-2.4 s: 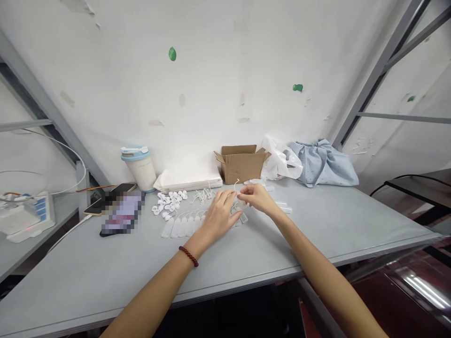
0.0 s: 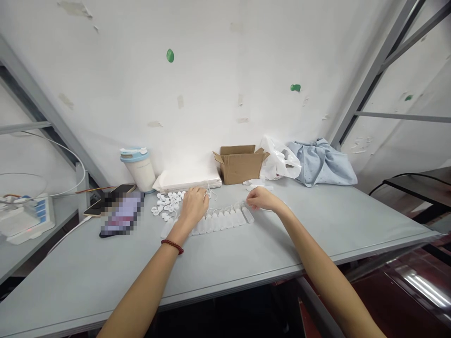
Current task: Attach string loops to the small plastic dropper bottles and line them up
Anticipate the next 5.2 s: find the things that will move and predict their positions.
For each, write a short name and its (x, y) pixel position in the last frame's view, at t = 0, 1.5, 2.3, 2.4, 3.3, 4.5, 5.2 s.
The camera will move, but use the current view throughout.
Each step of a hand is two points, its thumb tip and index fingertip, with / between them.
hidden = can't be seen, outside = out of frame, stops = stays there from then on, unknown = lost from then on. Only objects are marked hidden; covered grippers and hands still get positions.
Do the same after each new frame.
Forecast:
small translucent dropper bottle: hidden hidden hidden hidden (254, 186) (222, 201) (224, 201)
white string loop: hidden hidden hidden hidden (208, 189) (215, 200) (218, 199)
left hand: (206, 194)/(208, 193) (210, 196)/(212, 194) (202, 194)/(209, 192) (202, 195)/(209, 193) (207, 189)/(212, 187) (219, 199)/(218, 202) (222, 202)/(222, 203)
right hand: (249, 204)/(249, 206) (248, 225)/(243, 209) (253, 190)/(252, 185) (256, 190)/(253, 182) (262, 191)/(253, 185) (225, 206)/(222, 200) (224, 207)/(221, 197)

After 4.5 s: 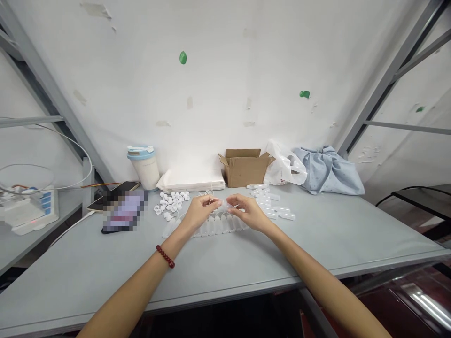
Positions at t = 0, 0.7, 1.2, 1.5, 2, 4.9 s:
small translucent dropper bottle: (226, 204) (228, 204) (228, 206) (228, 202) (221, 219) (157, 262)
white string loop: (219, 202) (222, 202) (221, 202) (223, 195) (219, 207) (168, 242)
left hand: (223, 202)/(222, 205) (226, 204)/(226, 206) (226, 204)/(224, 209) (224, 203)/(224, 202) (219, 227)/(223, 210) (202, 294)/(218, 285)
right hand: (229, 209)/(226, 203) (228, 210)/(225, 200) (226, 211)/(222, 203) (228, 204)/(223, 201) (222, 214)/(214, 213) (255, 241)/(252, 244)

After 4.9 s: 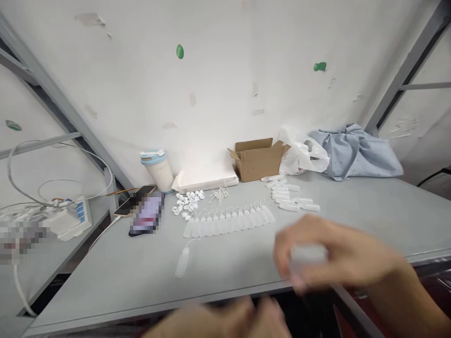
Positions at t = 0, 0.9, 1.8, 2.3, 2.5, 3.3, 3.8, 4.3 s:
small translucent dropper bottle: (309, 255) (273, 189) (227, 201) (225, 202) (225, 202) (224, 203) (224, 209) (225, 208)
white string loop: hidden (210, 189) (211, 198) (214, 201) (215, 202) (218, 206) (215, 206) (223, 193)
left hand: (230, 294)/(244, 285) (209, 183)/(211, 187) (210, 197)/(211, 199) (215, 200)/(216, 205) (215, 201)/(216, 203) (219, 206)/(219, 213) (222, 209)/(221, 214) (226, 216)/(225, 199)
right hand: (280, 240)/(276, 243) (271, 192)/(270, 190) (230, 207)/(229, 199) (231, 207)/(227, 198) (232, 207)/(227, 197) (231, 208)/(223, 197) (226, 217)/(220, 206) (227, 207)/(220, 205)

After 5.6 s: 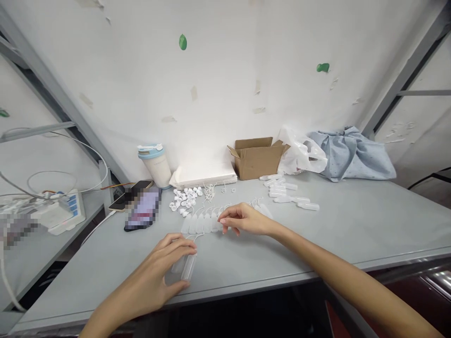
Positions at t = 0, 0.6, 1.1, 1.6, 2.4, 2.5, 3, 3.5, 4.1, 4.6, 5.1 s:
small translucent dropper bottle: hidden hidden hidden hidden hidden hidden (265, 183) (266, 184) (233, 195) (230, 201) (229, 202)
white string loop: hidden hidden hidden hidden (204, 188) (203, 188) (208, 189) (210, 189) (216, 192) (223, 199) (224, 199)
left hand: (183, 278)/(197, 254) (184, 270)/(196, 248) (204, 207)/(207, 206) (226, 190)/(225, 194) (208, 186)/(205, 185) (207, 185)/(205, 184) (210, 189)/(209, 187) (212, 191)/(211, 189) (217, 194)/(217, 192) (225, 200)/(227, 201) (226, 200)/(228, 200)
right hand: (221, 222)/(220, 227) (222, 220)/(221, 226) (239, 195)/(237, 199) (276, 182)/(270, 178) (278, 182)/(269, 178) (278, 182)/(269, 179) (276, 183)/(267, 180) (269, 185)/(264, 182) (234, 200)/(232, 190) (232, 208)/(225, 199) (231, 205)/(225, 200)

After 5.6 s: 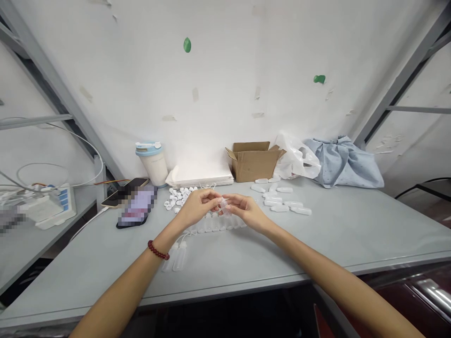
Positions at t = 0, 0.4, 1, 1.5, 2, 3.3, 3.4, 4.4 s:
small translucent dropper bottle: (224, 205) (227, 203) (199, 259) (189, 256) stops
small translucent dropper bottle: hidden hidden hidden hidden hidden (257, 187) (251, 188) (228, 203)
white string loop: (219, 197) (221, 189) (208, 235) (195, 235) (195, 236) (195, 236) (195, 236) hidden
white string loop: hidden hidden hidden hidden hidden (194, 189) (197, 190) (217, 202)
left hand: (223, 199)/(223, 201) (229, 215)/(227, 196) (194, 271)/(203, 251) (185, 265)/(192, 248) (192, 224)/(194, 221) (195, 189)/(193, 190) (197, 190)/(196, 191) (216, 202)/(215, 204)
right hand: (225, 207)/(219, 199) (230, 201)/(224, 197) (229, 211)/(225, 213) (231, 206)/(229, 209) (242, 193)/(240, 196) (256, 189)/(251, 183) (248, 190)/(245, 182) (227, 202)/(228, 199)

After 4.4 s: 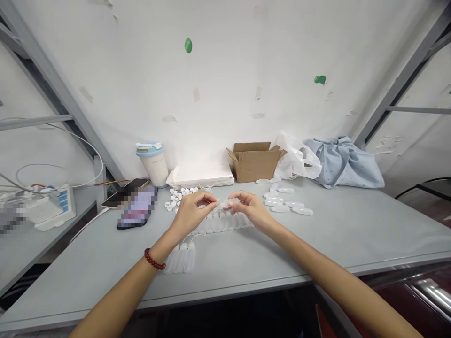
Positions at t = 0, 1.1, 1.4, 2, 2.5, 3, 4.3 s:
small translucent dropper bottle: (230, 204) (226, 204) (225, 203) (226, 211) (223, 210) (223, 207) (198, 260)
white string loop: (218, 203) (221, 201) (220, 199) (219, 206) (220, 195) (226, 193) (208, 236)
left hand: (218, 203)/(217, 204) (221, 206)/(224, 210) (220, 204)/(223, 207) (225, 208)/(225, 212) (223, 207)/(226, 200) (225, 214)/(228, 200) (198, 269)/(205, 248)
right hand: (229, 203)/(230, 200) (225, 211)/(222, 200) (225, 210)/(224, 203) (220, 219)/(224, 210) (223, 215)/(225, 202) (225, 209)/(227, 205) (218, 241)/(216, 238)

